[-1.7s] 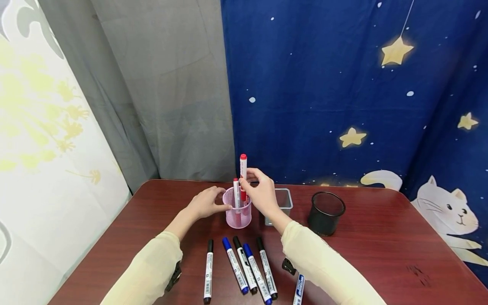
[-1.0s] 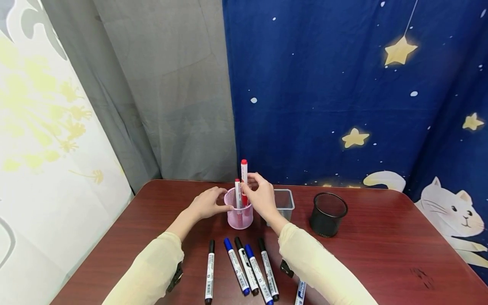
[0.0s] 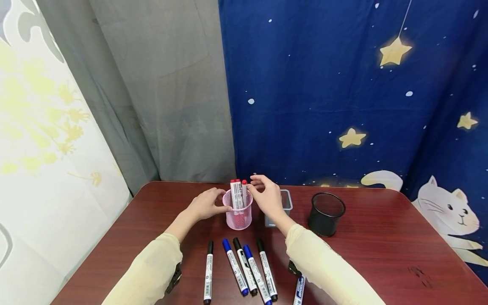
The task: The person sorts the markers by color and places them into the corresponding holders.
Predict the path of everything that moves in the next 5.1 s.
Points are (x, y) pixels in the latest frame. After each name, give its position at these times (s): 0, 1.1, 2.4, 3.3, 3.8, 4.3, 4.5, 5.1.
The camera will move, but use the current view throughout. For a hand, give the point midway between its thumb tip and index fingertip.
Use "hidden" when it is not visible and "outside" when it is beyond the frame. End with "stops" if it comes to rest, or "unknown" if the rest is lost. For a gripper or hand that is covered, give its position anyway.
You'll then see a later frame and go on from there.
left hand: (224, 202) (224, 202) (222, 235) (233, 284) (235, 285) (235, 280) (236, 279) (239, 280)
right hand: (244, 182) (279, 196) (292, 198) (284, 206) stops

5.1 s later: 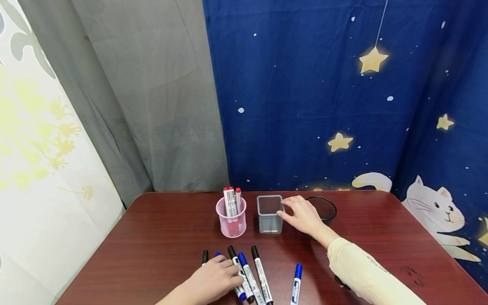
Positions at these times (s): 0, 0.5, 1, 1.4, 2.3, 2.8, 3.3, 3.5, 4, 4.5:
blue-capped white marker: (231, 277) (235, 274) (240, 269) (248, 259) (250, 236) (254, 216) (256, 198) (257, 193) (262, 188) (263, 194)
left hand: (233, 285) (235, 278) (241, 273) (247, 263) (248, 232) (251, 209) (253, 190) (254, 185) (259, 181) (260, 188)

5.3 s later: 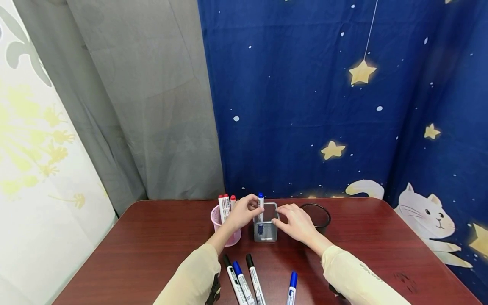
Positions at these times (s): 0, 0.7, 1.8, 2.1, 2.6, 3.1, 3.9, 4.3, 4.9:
blue-capped white marker: (246, 289) (246, 289) (246, 289) (246, 289) (247, 291) (246, 290) (255, 283) (257, 276) (262, 254)
left hand: (258, 207) (257, 200) (244, 254) (247, 281) (244, 299) (248, 301) (253, 288) (257, 281) (261, 257)

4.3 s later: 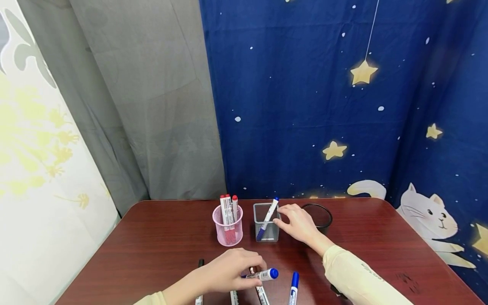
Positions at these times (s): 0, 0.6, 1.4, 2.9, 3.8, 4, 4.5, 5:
blue-capped white marker: (259, 275) (264, 253) (261, 219) (261, 196) (266, 217) (268, 221) stops
left hand: (259, 280) (263, 256) (260, 216) (259, 191) (260, 198) (260, 197) (260, 211) (280, 265)

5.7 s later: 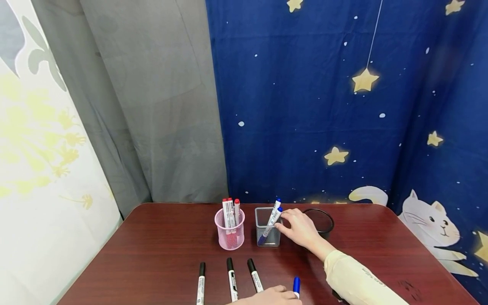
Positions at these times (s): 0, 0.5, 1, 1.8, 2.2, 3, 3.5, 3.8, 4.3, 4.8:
blue-capped white marker: (296, 294) (295, 295) (287, 296) (292, 299) (295, 301) (289, 272) (280, 242) (273, 225) (263, 206) (260, 196)
left hand: outside outside outside outside (294, 304) (289, 274) (279, 242) (272, 223) (262, 203) (258, 192)

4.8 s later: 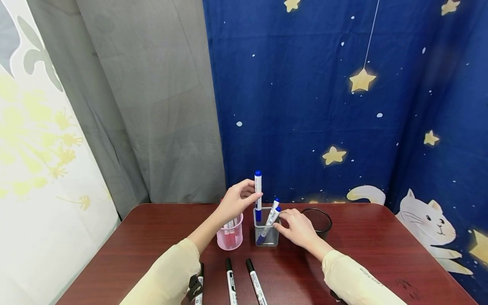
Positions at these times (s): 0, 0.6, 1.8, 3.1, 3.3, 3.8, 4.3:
blue-capped white marker: (258, 196) (260, 193) (263, 209) (263, 230) stops
left hand: (256, 192) (258, 189) (261, 199) (253, 244) (251, 260) (237, 282) (223, 288)

